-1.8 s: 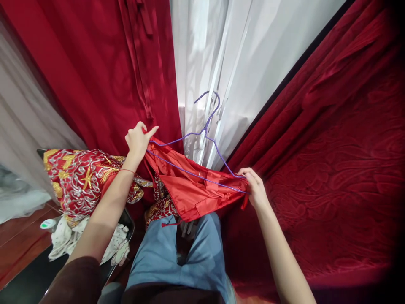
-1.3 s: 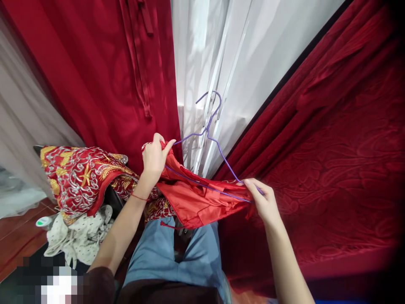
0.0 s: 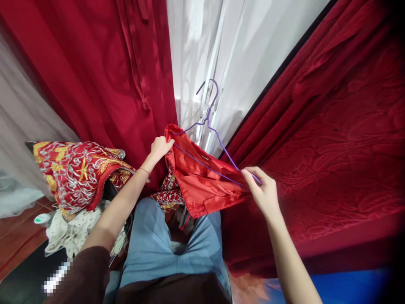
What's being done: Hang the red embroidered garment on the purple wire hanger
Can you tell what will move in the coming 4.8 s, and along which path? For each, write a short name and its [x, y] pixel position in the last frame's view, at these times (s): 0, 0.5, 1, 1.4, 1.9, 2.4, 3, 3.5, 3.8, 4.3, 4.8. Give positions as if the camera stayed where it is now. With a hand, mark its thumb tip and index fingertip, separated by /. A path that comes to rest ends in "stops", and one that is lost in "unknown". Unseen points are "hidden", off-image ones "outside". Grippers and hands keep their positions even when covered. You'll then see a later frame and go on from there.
red embroidered garment: [199, 179] [201, 184] [201, 182] [203, 180] [196, 179] [196, 182] [188, 179] [189, 173] [190, 173] [194, 170] [186, 171]
purple wire hanger: [206, 137] [208, 137] [203, 134] [202, 131] [201, 132] [202, 131] [201, 125] stops
left hand: [171, 139]/[168, 143] [177, 132]/[170, 142] [249, 167]/[234, 160] [247, 163]/[232, 158] [241, 162]/[229, 161] [240, 160]/[229, 157] [214, 150]/[219, 143] [153, 126]/[149, 132] [156, 126]/[154, 136] [179, 130]/[173, 142] [149, 126]/[147, 133]
right hand: [244, 171]/[242, 174] [252, 164]/[258, 167] [265, 164]/[260, 160] [256, 164]/[262, 157] [253, 170]/[252, 163] [272, 165]/[269, 173] [220, 166]/[220, 170] [237, 154]/[233, 159] [240, 153]/[235, 156] [213, 151]/[213, 159] [200, 170]/[197, 155]

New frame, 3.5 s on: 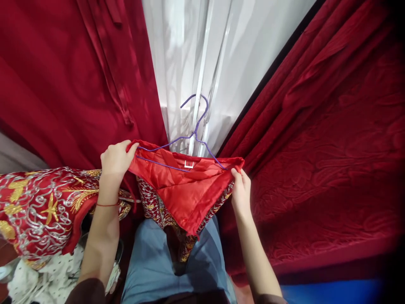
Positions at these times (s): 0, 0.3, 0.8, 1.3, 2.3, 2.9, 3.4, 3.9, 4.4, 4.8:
red embroidered garment: [184, 194] [185, 195] [189, 193] [180, 192] [172, 212] [173, 213] [176, 210] [180, 203] [178, 197] [189, 192]
left hand: [139, 144]/[135, 150] [142, 145]/[141, 155] [169, 149]/[163, 163] [133, 146]/[131, 153] [137, 165]/[131, 156] [138, 166]/[132, 159] [142, 176]/[122, 170] [163, 202]/[163, 203] [162, 208]/[158, 200] [156, 206]/[162, 205]
right hand: [233, 169]/[229, 174] [236, 169]/[230, 171] [208, 169]/[209, 177] [195, 187]/[190, 171] [178, 172]/[180, 165] [178, 171]/[180, 165] [173, 172]/[171, 166] [176, 177]/[174, 175] [177, 187]/[176, 189] [171, 187]/[167, 180]

